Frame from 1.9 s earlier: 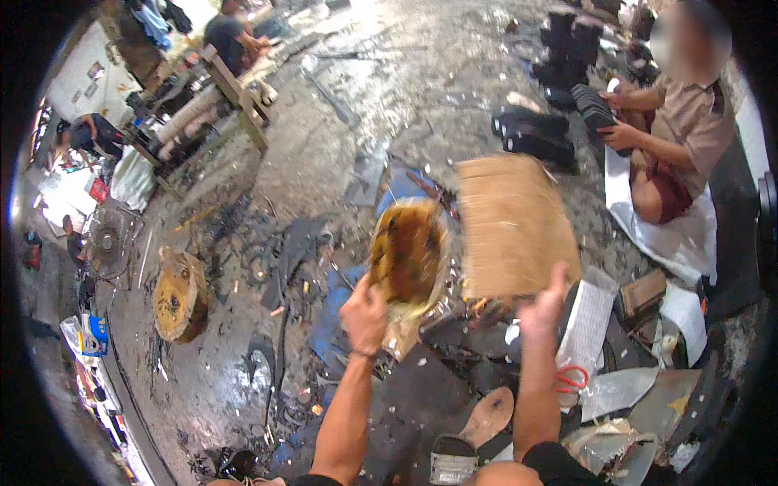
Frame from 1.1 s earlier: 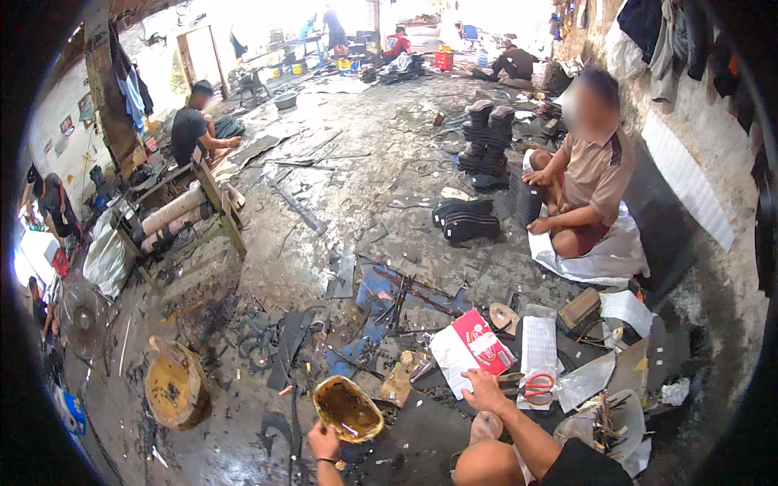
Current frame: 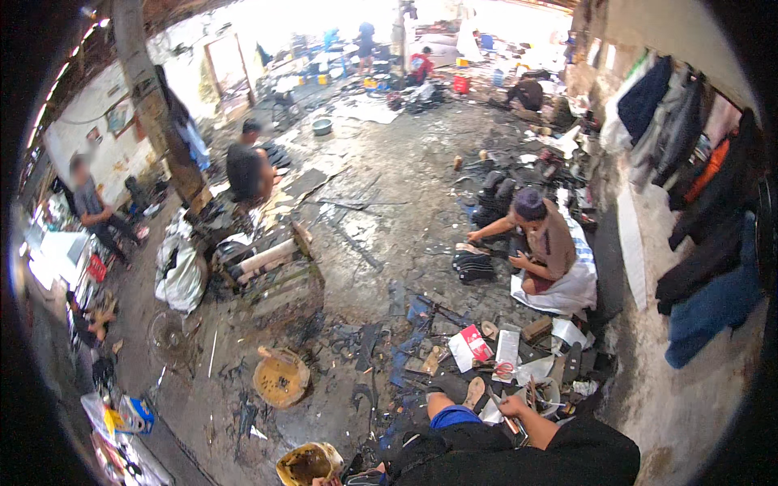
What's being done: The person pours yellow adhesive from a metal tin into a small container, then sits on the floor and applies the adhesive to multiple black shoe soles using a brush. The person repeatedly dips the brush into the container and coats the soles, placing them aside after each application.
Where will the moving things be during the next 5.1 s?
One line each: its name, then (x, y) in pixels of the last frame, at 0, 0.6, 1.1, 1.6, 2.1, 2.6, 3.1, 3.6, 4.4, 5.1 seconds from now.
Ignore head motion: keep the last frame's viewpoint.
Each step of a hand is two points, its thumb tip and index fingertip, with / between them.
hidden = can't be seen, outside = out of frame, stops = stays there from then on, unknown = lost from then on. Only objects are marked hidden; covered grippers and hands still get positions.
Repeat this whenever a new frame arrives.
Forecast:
small glue-stained plastic container: (310, 465) (313, 407) (304, 368) (290, 267) (318, 211) (340, 166) (368, 139) (385, 123) (423, 96) (447, 75)
left hand: (326, 478)/(329, 481) (322, 413)/(325, 411) (311, 369)/(314, 376) (293, 266)/(294, 269) (318, 204)/(322, 209) (341, 163)/(344, 168) (369, 135)/(373, 141) (387, 117)/(388, 122) (425, 91)/(426, 96) (448, 71)/(448, 75)
right hand: (496, 409)/(499, 408) (449, 304)/(448, 302) (433, 295)/(436, 299) (428, 256)/(427, 257) (411, 194)/(413, 197) (438, 198)/(436, 200) (444, 156)/(446, 159) (453, 121)/(454, 124) (477, 80)/(477, 81) (486, 100)/(488, 103)

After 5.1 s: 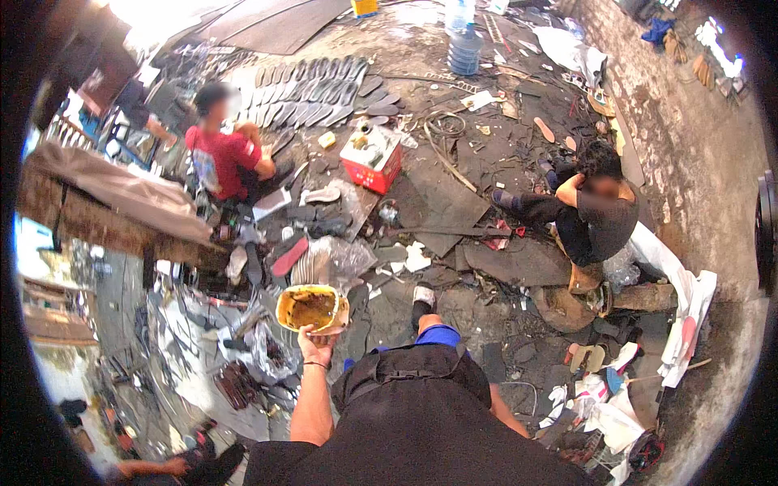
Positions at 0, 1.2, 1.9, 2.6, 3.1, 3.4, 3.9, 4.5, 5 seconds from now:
small glue-stained plastic container: (311, 309) (360, 77) (351, 47) (340, 13) (352, 35) (344, 31) (350, 23) stops
small black rubber sheet: hidden hidden outside outside outside outside outside (371, 24) (371, 24)
left hand: (309, 326)/(316, 319) (362, 71)/(364, 76) (353, 39)/(356, 48) (342, 6)/(342, 12) (351, 32)/(349, 35) (338, 29)/(332, 30) outside/(355, 0) (373, 15)/(364, 17) (361, 11)/(364, 10)
right hand: (472, 386)/(476, 388) (509, 115)/(511, 119) (452, 43)/(453, 45) outside outside/(378, 1) outside outside outside/(381, 1) outside

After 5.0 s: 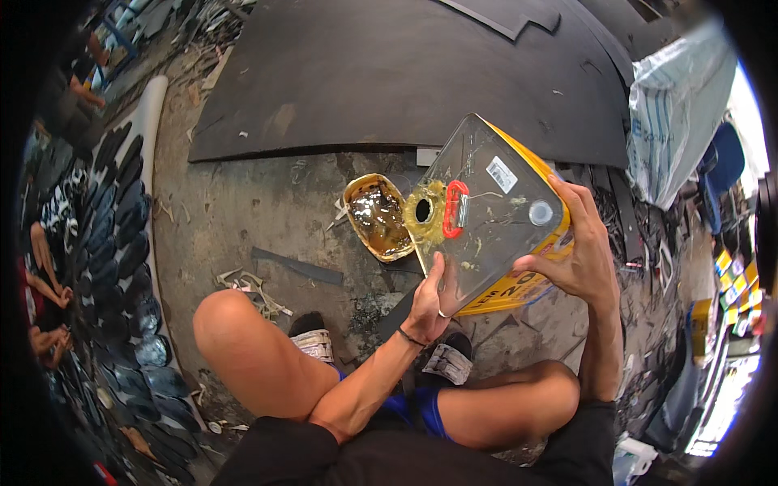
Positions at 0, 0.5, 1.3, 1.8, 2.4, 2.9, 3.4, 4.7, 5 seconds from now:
large yellow metal adhesive tin: (492, 216) (486, 190) (418, 154) (415, 132) (405, 133) (407, 133) (401, 133) (432, 168) (495, 213)
left hand: (436, 256)/(465, 252) (421, 255)/(467, 249) (398, 243)/(450, 224) (411, 237)/(469, 219) (409, 230)/(469, 213) (411, 227)/(470, 212) (411, 229)/(470, 215) (426, 243)/(454, 247) (474, 275)/(475, 266)
right hand: (516, 266)/(553, 179) (412, 270)/(411, 155) (346, 277)/(307, 153) (328, 288)/(280, 162) (321, 298)/(263, 179) (309, 303)/(260, 193) (290, 302)/(247, 203) (427, 184)/(489, 79) (592, 195)/(579, 184)

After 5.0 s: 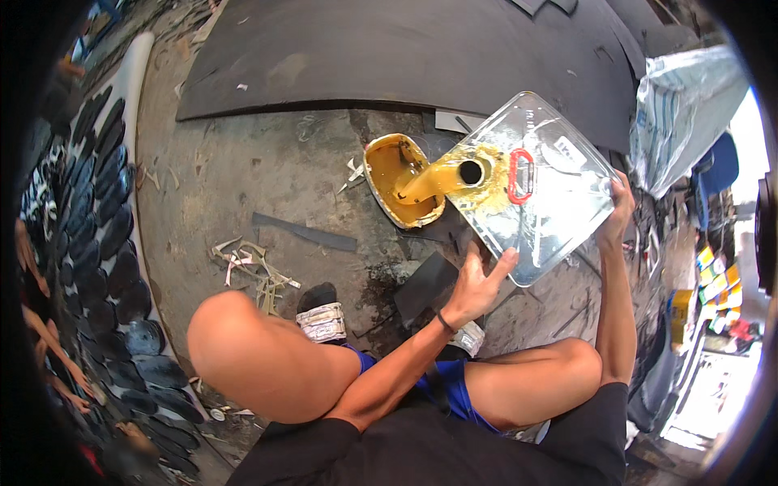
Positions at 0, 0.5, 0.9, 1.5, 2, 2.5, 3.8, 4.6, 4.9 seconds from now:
large yellow metal adhesive tin: (529, 188) (517, 189) (523, 191) (528, 192) (528, 190) (526, 190) (525, 187) (525, 225) (523, 217)
small black rubber sheet: (425, 287) (425, 277) (353, 206) (359, 186) (325, 30) (366, 186) outside (621, 167) (578, 152)
left hand: (508, 250)/(503, 239) (420, 303)/(419, 283) (347, 216)/(338, 194) (362, 159)/(366, 155) (293, 15)/(311, 5) (368, 164)/(371, 164) outside (606, 165)/(615, 148) (576, 133)/(583, 119)
right hand: (617, 182)/(603, 169) (597, 162)/(585, 156) (592, 161)/(580, 155) (591, 162)/(580, 163) (591, 165)/(580, 166) (593, 166)/(582, 167) (594, 170)/(582, 171) (593, 229)/(587, 217) (593, 227)/(587, 216)

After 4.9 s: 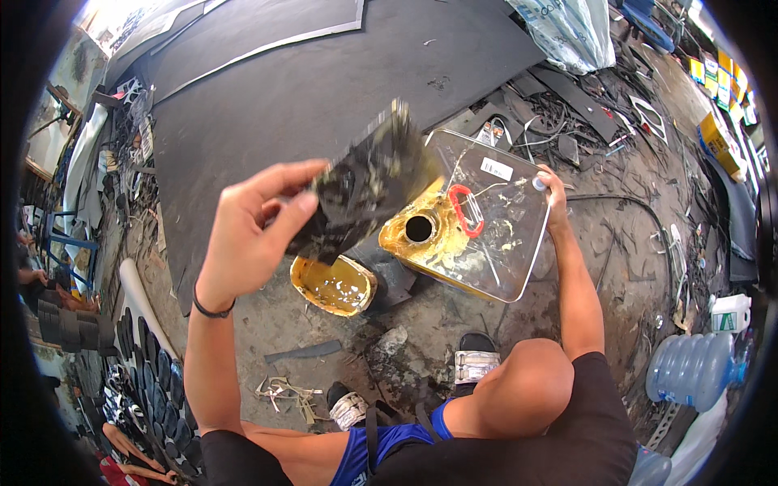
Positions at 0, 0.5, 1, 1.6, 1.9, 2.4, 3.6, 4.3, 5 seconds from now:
small glue-stained plastic container: (334, 283) (334, 283) (334, 283) (334, 283) (334, 283) (313, 280) hidden hidden hidden
large yellow metal adhesive tin: (472, 219) (470, 217) (474, 219) (470, 216) (481, 216) (492, 217) (330, 470) hidden hidden
small black rubber sheet: (365, 185) (400, 268) (373, 197) (408, 238) (413, 241) (413, 241) (413, 241) hidden hidden
left hand: (313, 195)/(323, 164) (360, 300)/(382, 273) (316, 179)/(335, 147) (371, 239)/(374, 226) (264, 274)/(268, 274) (325, 307)/(322, 298) unknown
right hand: (543, 174)/(531, 167) (540, 177)/(528, 168) (540, 175)/(527, 171) (539, 174)/(528, 164) (545, 175)/(529, 171) (555, 171)/(541, 171) (211, 444)/(225, 447) outside outside

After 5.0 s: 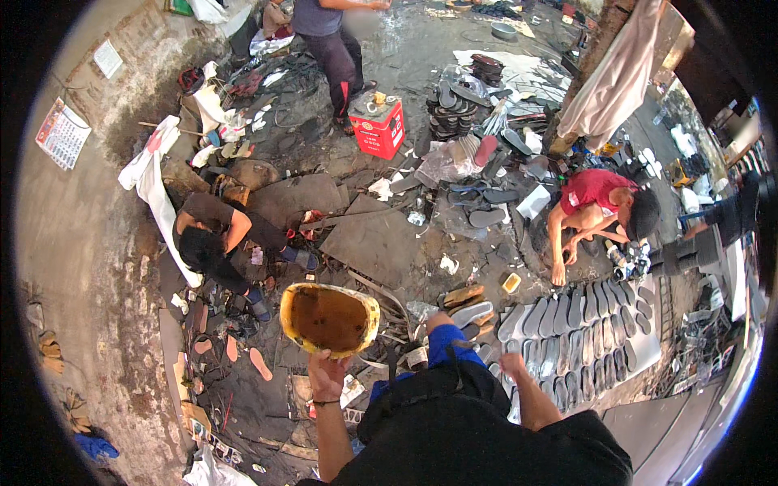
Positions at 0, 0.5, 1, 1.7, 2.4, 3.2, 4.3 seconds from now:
small glue-stained plastic container: (329, 320) (312, 178) (277, 107) (275, 35) outside outside outside
left hand: (325, 355)/(321, 335) (300, 211)/(302, 209) (272, 122)/(271, 126) (267, 42)/(267, 46) (311, 8)/(312, 10) outside outside
right hand: (496, 364)/(499, 363) (482, 267)/(487, 268) (416, 123)/(419, 127) (381, 103)/(382, 110) (377, 12)/(379, 14) outside outside

